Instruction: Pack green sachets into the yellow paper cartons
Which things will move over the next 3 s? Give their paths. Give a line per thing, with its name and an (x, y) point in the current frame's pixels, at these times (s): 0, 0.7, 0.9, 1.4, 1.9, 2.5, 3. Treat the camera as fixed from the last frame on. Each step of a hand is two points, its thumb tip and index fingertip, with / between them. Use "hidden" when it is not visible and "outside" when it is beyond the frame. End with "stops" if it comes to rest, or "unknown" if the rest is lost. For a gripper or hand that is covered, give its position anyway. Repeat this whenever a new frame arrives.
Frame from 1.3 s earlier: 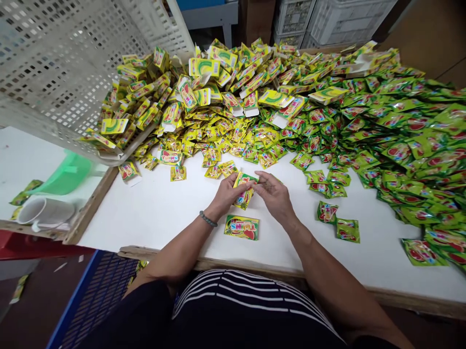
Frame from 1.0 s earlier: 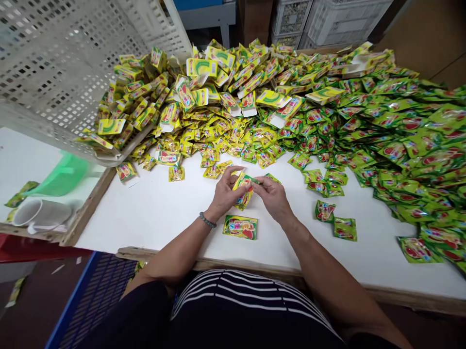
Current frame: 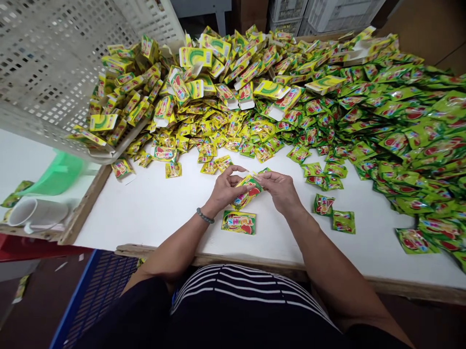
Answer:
yellow paper carton: (246, 192) (237, 194) (236, 197) (252, 243) stops
green sachet: (265, 173) (265, 173) (265, 173) (267, 176) (267, 176) (251, 187) (251, 190)
yellow sachet: (223, 163) (223, 163) (223, 163) (228, 165) (244, 173) (243, 192) (243, 197)
left hand: (256, 188)/(245, 173) (244, 181)/(239, 169) (247, 186)/(242, 174) (230, 165)/(225, 157) (251, 171)/(240, 168) (253, 177)/(247, 180) (250, 185)/(245, 179)
right hand: (254, 178)/(254, 180) (245, 186)/(240, 177) (246, 186)/(239, 186) (262, 176)/(269, 174) (262, 172)/(268, 170) (251, 185)/(254, 179) (247, 189)/(250, 185)

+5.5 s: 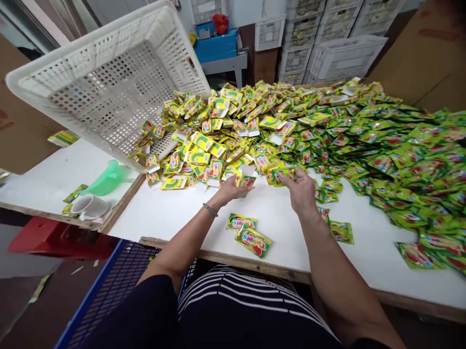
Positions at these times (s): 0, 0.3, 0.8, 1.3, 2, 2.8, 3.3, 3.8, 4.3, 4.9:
yellow paper carton: (245, 181) (251, 192) (250, 200) (245, 201) (250, 202) (247, 202) (250, 203) (249, 203) (247, 201) (243, 198)
green sachet: (279, 176) (269, 181) (264, 184) (256, 189) hidden hidden hidden hidden hidden hidden
yellow sachet: (272, 179) (263, 183) (258, 187) hidden hidden hidden hidden hidden hidden hidden
left hand: (255, 190)/(249, 184) (261, 201)/(253, 192) (260, 202)/(255, 197) (254, 200)/(253, 194) (256, 193)/(254, 190) (249, 187)/(244, 184) (251, 190)/(247, 185) (250, 190)/(250, 187) (246, 186)/(247, 185) (243, 182)/(239, 178)
right hand: (279, 174)/(281, 173) (268, 180)/(270, 177) (259, 183)/(265, 184) (256, 187)/(261, 189) (253, 189)/(253, 195) (253, 190)/(253, 184) (253, 189)/(253, 189) (254, 193)/(253, 192) (248, 193)/(246, 188) (248, 190)/(245, 178)

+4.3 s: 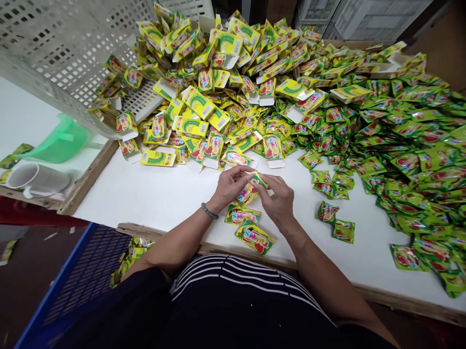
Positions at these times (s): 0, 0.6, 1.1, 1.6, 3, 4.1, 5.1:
yellow paper carton: (255, 238) (255, 238) (250, 244) (224, 231) stops
yellow paper carton: (250, 191) (249, 187) (254, 232) (220, 225) stops
yellow paper carton: (273, 148) (273, 148) (273, 148) (273, 148) (273, 148) (264, 168) (276, 183)
green sachet: (328, 212) (328, 212) (315, 208) (272, 185) (318, 166) (320, 172) (312, 173)
yellow sachet: hidden hidden hidden hidden (296, 154) (304, 171) (294, 173)
left hand: (256, 176)/(254, 172) (252, 170)/(244, 162) (260, 245)/(267, 225) (261, 193)/(251, 182) (302, 160)/(290, 147) (266, 164)/(275, 168) (290, 185)/(278, 177)
right hand: (255, 183)/(252, 176) (256, 180)/(253, 164) (312, 208)/(311, 200) (267, 182)/(275, 185) (314, 162)/(309, 165) (312, 164)/(312, 165) (305, 169)/(305, 165)

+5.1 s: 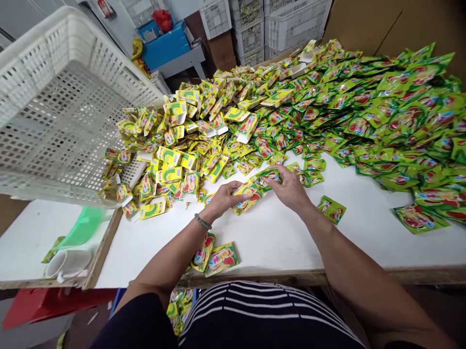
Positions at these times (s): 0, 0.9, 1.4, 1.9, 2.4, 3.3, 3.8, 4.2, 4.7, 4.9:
yellow paper carton: (205, 250) (205, 250) (205, 250) (205, 250) (205, 250) (205, 250) (193, 254) (170, 257) (152, 259) (152, 259)
yellow paper carton: (247, 197) (241, 198) (241, 200) (238, 194) (235, 203) (232, 208) (246, 262) (178, 244) stops
green sachet: (267, 178) (254, 185) hidden hidden hidden hidden hidden hidden hidden hidden
green sachet: (331, 209) (331, 209) (331, 209) (331, 209) (331, 209) (331, 209) (331, 209) (283, 209) (243, 209) (248, 200)
left hand: (252, 196)/(247, 192) (250, 200)/(245, 190) (252, 198)/(248, 187) (241, 187)/(232, 173) (244, 197)/(235, 185) (239, 195)/(238, 185) (244, 266)/(252, 245) (185, 264)/(183, 232) (233, 176)/(229, 177) (244, 166)/(238, 166)
right hand: (263, 176)/(266, 172) (253, 182)/(258, 178) (250, 186)/(249, 182) (247, 185)/(250, 176) (244, 191)/(242, 186) (244, 200)/(238, 192) (290, 176)/(289, 179) unknown

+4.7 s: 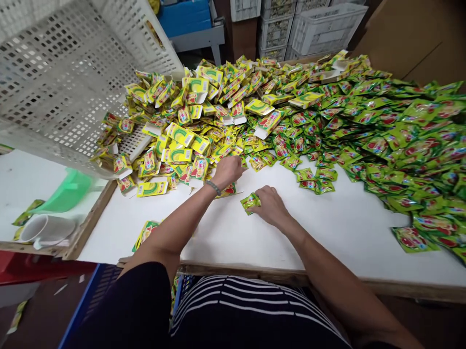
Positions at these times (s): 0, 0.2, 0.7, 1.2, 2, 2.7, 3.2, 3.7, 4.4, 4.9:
yellow paper carton: (227, 190) (227, 190) (227, 190) (227, 190) (234, 188) (257, 197) (258, 201) (260, 205) (258, 199) (253, 201)
green sachet: (250, 203) (258, 193) (286, 176) (274, 188) (277, 184) (271, 193) (271, 188) (268, 188) (262, 188) (257, 190)
yellow sachet: hidden hidden (264, 174) (260, 186) (266, 186) (260, 194) (260, 192) hidden hidden hidden
left hand: (247, 167)/(242, 168) (258, 160)/(251, 159) (267, 174)/(256, 168) (259, 190)/(251, 181) (248, 200)/(240, 174) (252, 205)/(252, 189) (262, 206)/(259, 193) (263, 216)/(258, 205) (265, 207)/(257, 201) (262, 207)/(256, 200)
right hand: (250, 207)/(255, 199) (257, 200)/(259, 198) (280, 172)/(281, 172) (270, 188)/(268, 185) (266, 183)/(268, 182) (264, 194)/(263, 191) (264, 191)/(262, 184) (261, 192)/(260, 188) (262, 188)/(261, 185) (258, 192)/(257, 189)

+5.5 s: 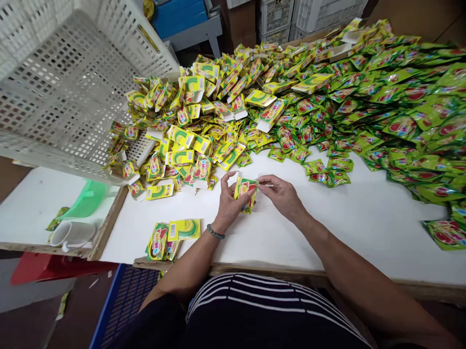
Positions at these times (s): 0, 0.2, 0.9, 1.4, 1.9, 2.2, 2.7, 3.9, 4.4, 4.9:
yellow paper carton: (245, 194) (247, 197) (256, 202) (245, 206) (235, 218) (207, 221) stops
yellow paper carton: (202, 171) (202, 171) (202, 171) (202, 171) (202, 171) (202, 171) (202, 171) (202, 171) (239, 185) (257, 188)
green sachet: hidden hidden hidden hidden hidden (301, 173) (280, 183) (270, 188) (288, 175) (281, 175)
yellow sachet: hidden hidden hidden hidden (213, 182) (213, 182) (233, 180) (260, 189) (279, 177) (273, 176)
left hand: (255, 191)/(236, 174) (259, 197)/(247, 182) (263, 200)/(253, 184) (253, 194)/(253, 182) (244, 211)/(247, 208) (210, 196)/(211, 192) (230, 180)/(229, 178) (235, 178)/(233, 168) (239, 184)/(234, 174) (262, 188)/(257, 185)
right hand: (257, 187)/(256, 182) (255, 189)/(256, 192) (259, 189)/(259, 189) (263, 197)/(253, 194) (284, 173)/(278, 170) (298, 177)/(297, 171) (276, 181)/(274, 181) (261, 189)/(263, 187) (277, 175)/(280, 170) (276, 175)/(278, 171)

